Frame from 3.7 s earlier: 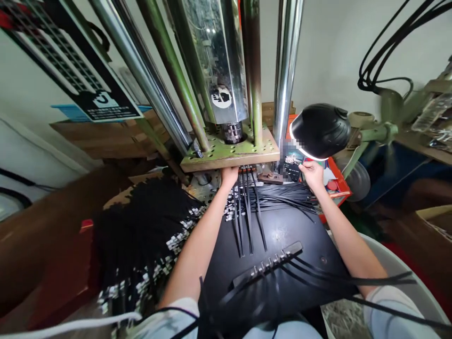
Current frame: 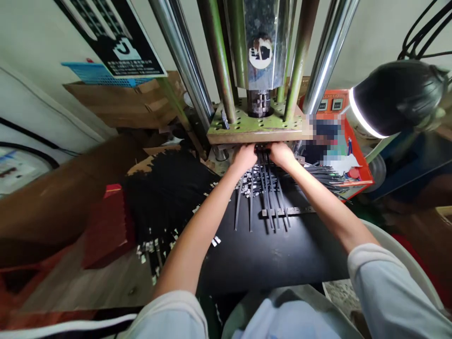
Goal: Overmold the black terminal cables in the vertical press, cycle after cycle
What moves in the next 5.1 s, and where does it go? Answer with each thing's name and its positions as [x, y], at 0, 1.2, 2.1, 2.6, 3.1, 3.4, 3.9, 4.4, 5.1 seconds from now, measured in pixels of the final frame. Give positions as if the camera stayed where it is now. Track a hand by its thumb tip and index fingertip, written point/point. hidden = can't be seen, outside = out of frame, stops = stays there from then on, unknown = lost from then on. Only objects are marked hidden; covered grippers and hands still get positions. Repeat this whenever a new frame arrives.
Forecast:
bunch of black terminal cables: hidden hidden hidden hidden hidden [163, 212] [163, 217] [236, 230] [268, 200]
left hand: [252, 154]/[256, 148] [261, 155]/[263, 150] [197, 297]/[204, 260] [198, 300]/[206, 260] [164, 226]/[166, 229] [184, 210]/[176, 215] [172, 209]/[173, 209] [282, 251]/[290, 243] [189, 281]/[171, 278]
right hand: [267, 149]/[264, 148] [268, 154]/[267, 157] [343, 277]/[341, 249] unknown

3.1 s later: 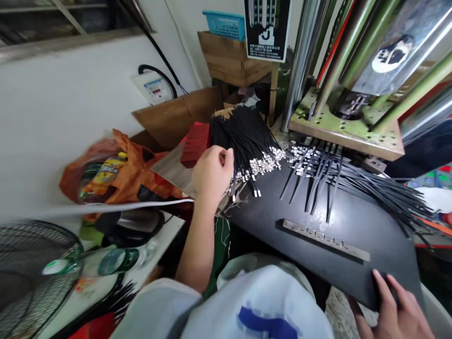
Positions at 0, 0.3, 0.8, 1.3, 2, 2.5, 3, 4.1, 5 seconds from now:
slotted metal fixture bar: [325, 239] [325, 239] [325, 239] [325, 239] [325, 239] [325, 239] [325, 239] [320, 236] [315, 233]
bunch of black terminal cables: hidden [230, 149] [235, 149] [287, 190] [325, 183] outside [441, 338] [359, 290] [346, 291]
left hand: [231, 157]/[229, 161] [242, 156]/[236, 156] [243, 145]/[243, 147] [323, 231]/[331, 230] [230, 207]/[218, 197] [202, 204]/[206, 200] [244, 212]/[248, 228] [314, 241]/[317, 242] [307, 230]/[304, 235]
right hand: [358, 301]/[379, 275] [356, 300]/[375, 274] [372, 301]/[369, 275] [310, 231]/[308, 203] [383, 281]/[385, 264] outside unknown

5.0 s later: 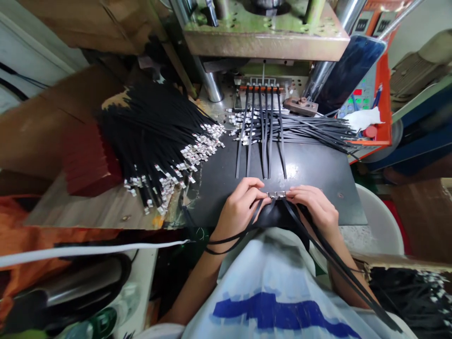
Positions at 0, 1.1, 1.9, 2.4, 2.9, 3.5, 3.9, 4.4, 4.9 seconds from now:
slotted metal fixture bar: [263, 84] [263, 84] [269, 84] [272, 84] [261, 82] [216, 109] [214, 104] [259, 150] [277, 169]
bunch of black terminal cables: [261, 134] [261, 134] [261, 138] [261, 140] [271, 140] [316, 131] [304, 120] hidden hidden
bunch of black terminal cables: [307, 235] [307, 244] [309, 227] [307, 225] [301, 233] [301, 233] [301, 233] [301, 233] [298, 228]
left hand: [267, 197]/[267, 202] [241, 108]/[239, 113] unknown
right hand: [295, 203]/[288, 203] [291, 194]/[295, 202] [307, 194]/[296, 195] [309, 196]/[300, 200] [303, 150]/[299, 140] [271, 106]/[278, 108] [297, 95]/[296, 104] [271, 157]/[263, 146] [311, 201]/[299, 189]

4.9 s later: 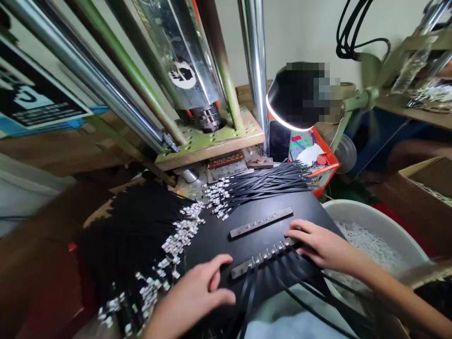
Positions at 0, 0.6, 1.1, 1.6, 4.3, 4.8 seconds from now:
slotted metal fixture bar: [265, 256] [220, 165] [228, 164] [222, 163] hidden hidden
bunch of black terminal cables: [290, 292] [239, 206] [244, 205] [242, 208] [237, 211] [237, 211]
left hand: [230, 278]/[234, 260] [202, 177]/[201, 171] unknown
right hand: [300, 247]/[285, 239] [239, 157]/[233, 153] [241, 147]/[242, 140] [260, 192]/[257, 194] unknown

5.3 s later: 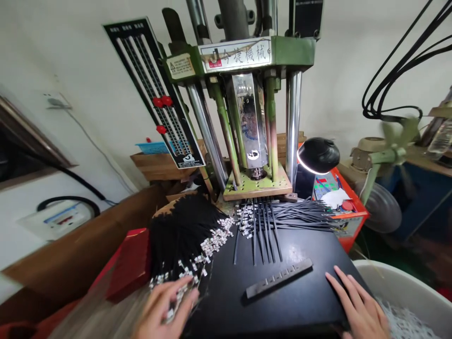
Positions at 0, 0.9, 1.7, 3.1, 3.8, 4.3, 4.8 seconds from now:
bunch of black terminal cables: hidden [197, 271] [222, 276] [323, 325] [312, 312] [319, 323] [314, 316]
left hand: [185, 278]/[182, 270] [199, 262]/[203, 257] [248, 291]/[264, 295] [273, 281]/[277, 284] [275, 282]/[275, 290] [204, 272]/[206, 256] [198, 273]/[202, 270]
right hand: [354, 322]/[329, 276] [323, 301]/[312, 288] [239, 299]/[238, 266] [288, 278]/[281, 281] [296, 279]/[288, 276] [299, 266]/[294, 272] [304, 279]/[293, 278]

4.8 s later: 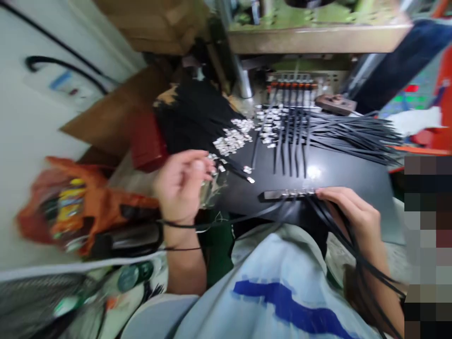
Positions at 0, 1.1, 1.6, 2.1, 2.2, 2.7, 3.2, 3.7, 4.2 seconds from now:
slotted metal fixture bar: [292, 81] [292, 81] [292, 81] [301, 77] [301, 79] [308, 77] [298, 87] [286, 99] [264, 96]
bunch of black terminal cables: [291, 137] [291, 137] [291, 137] [289, 135] [290, 135] [295, 134] [303, 130] [312, 125] [297, 132]
bunch of black terminal cables: [328, 231] [328, 229] [315, 230] [308, 221] stops
left hand: [205, 171]/[210, 167] [76, 231]/[118, 217] [270, 109]/[270, 114] [301, 66]/[298, 65] [306, 72]/[302, 71] [320, 73]/[313, 68] unknown
right hand: [328, 201]/[315, 198] [332, 199]/[328, 194] [348, 197]/[337, 190] [362, 200]/[358, 193] [364, 200]/[359, 194] [378, 209]/[375, 200] [378, 212]/[365, 208] [317, 106]/[311, 98] [290, 116]/[300, 127]

